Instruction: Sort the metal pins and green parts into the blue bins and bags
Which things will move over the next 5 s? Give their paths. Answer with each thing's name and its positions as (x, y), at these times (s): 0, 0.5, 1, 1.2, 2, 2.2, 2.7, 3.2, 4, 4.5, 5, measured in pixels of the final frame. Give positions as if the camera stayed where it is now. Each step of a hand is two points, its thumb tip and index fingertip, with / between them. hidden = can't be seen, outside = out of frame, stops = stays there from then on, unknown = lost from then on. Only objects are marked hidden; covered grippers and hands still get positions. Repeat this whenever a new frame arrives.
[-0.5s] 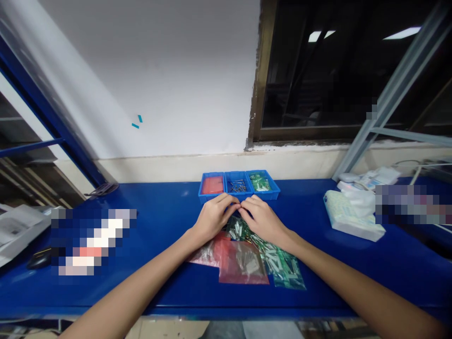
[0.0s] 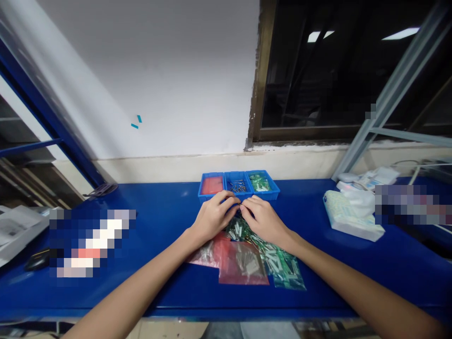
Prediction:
small clear bag of green parts: (237, 228) (237, 228) (237, 228) (237, 228) (237, 228) (237, 228) (237, 228) (237, 228) (237, 212) (241, 206) (242, 206)
small metal pin: hidden (236, 205) (236, 202) (238, 203) (239, 203) (238, 201) (237, 193) hidden hidden hidden hidden
left hand: (237, 207)/(241, 203) (235, 205)/(237, 201) (234, 201)/(237, 192) (236, 206)/(238, 204) (236, 205)/(238, 204) (234, 203)/(237, 200) (233, 197)/(236, 189) (238, 218)/(239, 213) (237, 203)/(233, 206) (236, 207)/(234, 197) (238, 216)/(241, 200)
right hand: (241, 206)/(241, 214) (240, 208)/(239, 212) (242, 207)/(242, 214) (242, 208)/(242, 215) (241, 203)/(239, 208) (240, 205)/(236, 205) (242, 196)/(240, 200) (247, 199)/(243, 199) (235, 212)/(234, 206) (240, 203)/(242, 205) (244, 198)/(247, 204)

